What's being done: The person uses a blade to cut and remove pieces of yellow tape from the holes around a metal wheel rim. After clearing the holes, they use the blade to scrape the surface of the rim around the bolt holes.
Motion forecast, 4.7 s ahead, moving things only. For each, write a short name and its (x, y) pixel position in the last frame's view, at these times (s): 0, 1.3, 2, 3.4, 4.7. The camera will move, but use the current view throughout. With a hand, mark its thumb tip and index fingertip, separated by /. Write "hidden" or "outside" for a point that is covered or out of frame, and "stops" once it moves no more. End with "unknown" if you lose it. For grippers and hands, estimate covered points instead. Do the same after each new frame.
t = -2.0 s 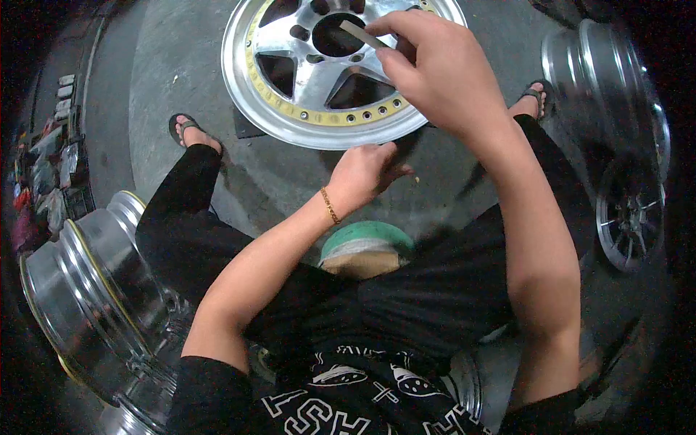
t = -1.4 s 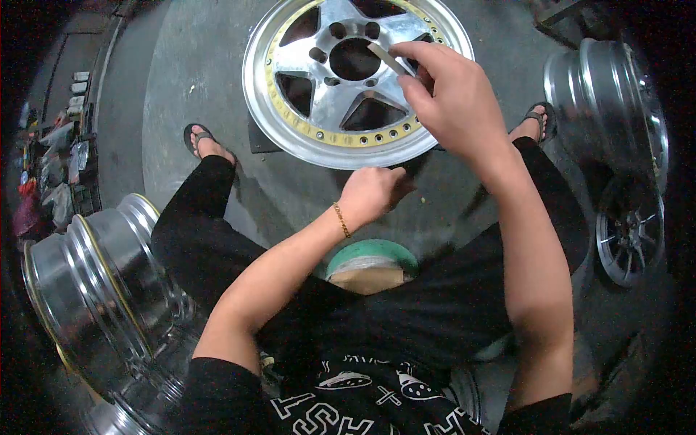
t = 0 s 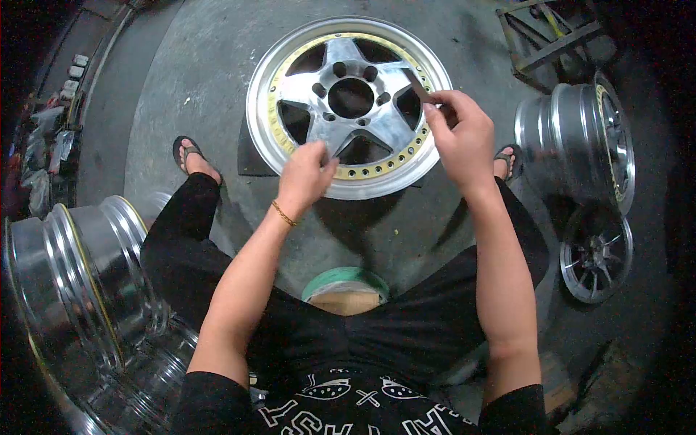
thin metal blade: (420, 90) (446, 109) (341, 186) (347, 174) (348, 189)
left hand: (335, 160)/(325, 159) (250, 138)/(259, 147) (326, 197)/(326, 182) (335, 175)/(338, 167) (340, 182)/(336, 183)
right hand: (424, 106)/(428, 99) (442, 104)/(443, 106) (354, 200)/(339, 169) (363, 181)/(365, 173) (359, 202)/(360, 198)

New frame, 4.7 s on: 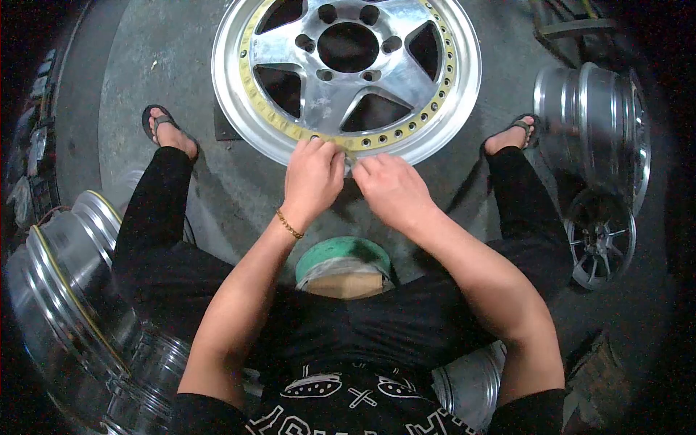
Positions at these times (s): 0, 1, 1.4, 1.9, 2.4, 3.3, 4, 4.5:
right hand: (364, 180)/(365, 175) (361, 178)/(365, 176) (363, 178)/(366, 175) (363, 179)/(366, 176) (362, 179)/(364, 175) (365, 180)/(367, 175) (375, 161)/(378, 158) (369, 175)/(370, 171)

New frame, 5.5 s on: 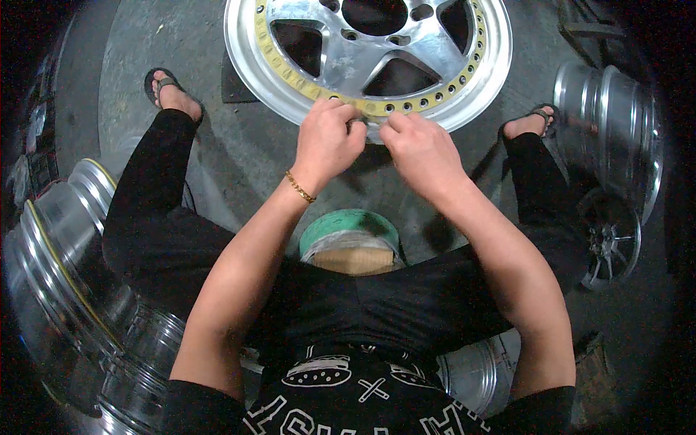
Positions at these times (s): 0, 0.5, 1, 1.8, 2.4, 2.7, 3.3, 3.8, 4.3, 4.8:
right hand: (391, 142)/(395, 139) (393, 141)/(395, 139) (392, 141)/(392, 138) (396, 139)/(396, 136) (394, 143)/(396, 139) (394, 142)/(395, 138) (395, 137)/(396, 133) (402, 129)/(398, 119) (404, 125)/(403, 122) (400, 133)/(401, 130)

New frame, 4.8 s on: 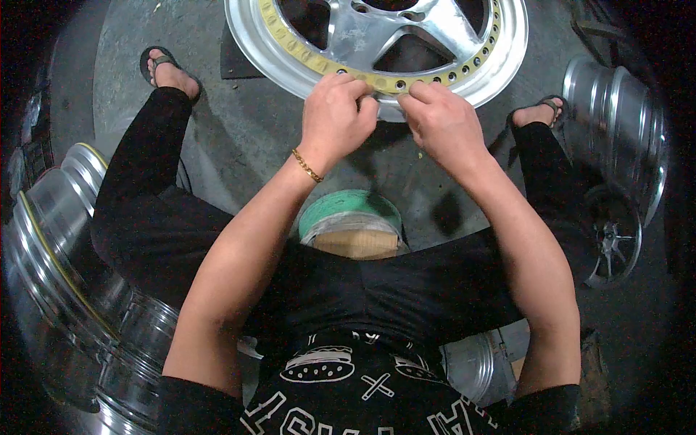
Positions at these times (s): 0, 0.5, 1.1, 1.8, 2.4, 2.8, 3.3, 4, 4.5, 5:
thin metal blade: (388, 96) (389, 96) (392, 93) (389, 94) (393, 89) (401, 65) (401, 67) (405, 58) (405, 72) (388, 91)
left hand: (366, 95)/(363, 97) (367, 95)/(363, 98) (369, 101)/(372, 92) (365, 96)/(369, 86) (373, 105)/(375, 98) (362, 77)/(359, 59) (388, 58)/(378, 63) (411, 84)/(412, 58) (379, 69)/(375, 65) (371, 93)/(372, 88)
right hand: (412, 111)/(413, 107) (411, 111)/(413, 108) (415, 95)/(415, 90) (415, 103)/(412, 98) (413, 91)/(413, 84) (431, 77)/(421, 61) (418, 79)/(412, 73) (438, 63)/(402, 61) (423, 69)/(413, 71) (403, 95)/(404, 82)

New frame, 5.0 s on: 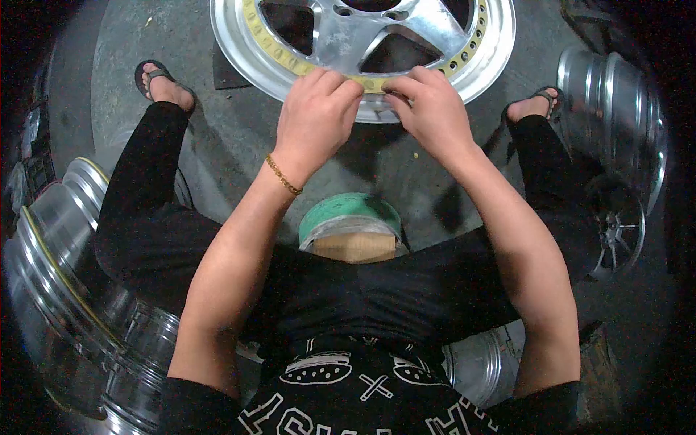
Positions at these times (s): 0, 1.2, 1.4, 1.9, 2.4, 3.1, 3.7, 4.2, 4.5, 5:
left hand: (357, 97)/(358, 91) (347, 110)/(350, 102) (346, 110)/(351, 101) (341, 107)/(345, 103) (340, 99)/(344, 97) stops
right hand: (390, 96)/(390, 83) (381, 92)/(390, 89) stops

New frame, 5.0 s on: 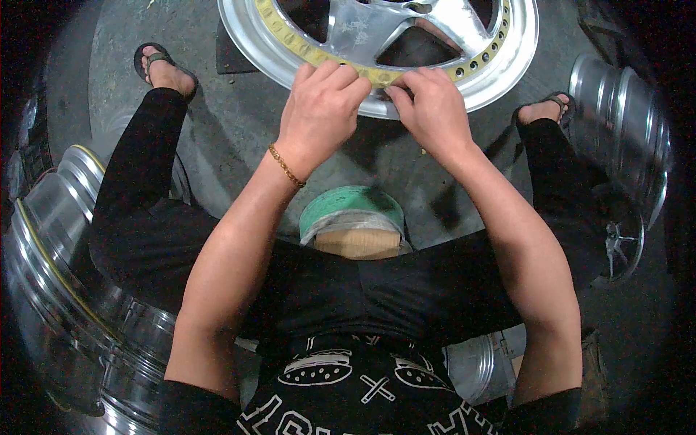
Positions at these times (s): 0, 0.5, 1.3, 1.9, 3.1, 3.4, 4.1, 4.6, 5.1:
left hand: (354, 96)/(359, 88) (353, 97)/(358, 89) (353, 85)/(363, 81) (352, 86)/(361, 85) (350, 82)/(359, 80) (351, 83)/(362, 82) (352, 82)/(364, 82) (352, 81)/(364, 79) (351, 83)/(362, 74)

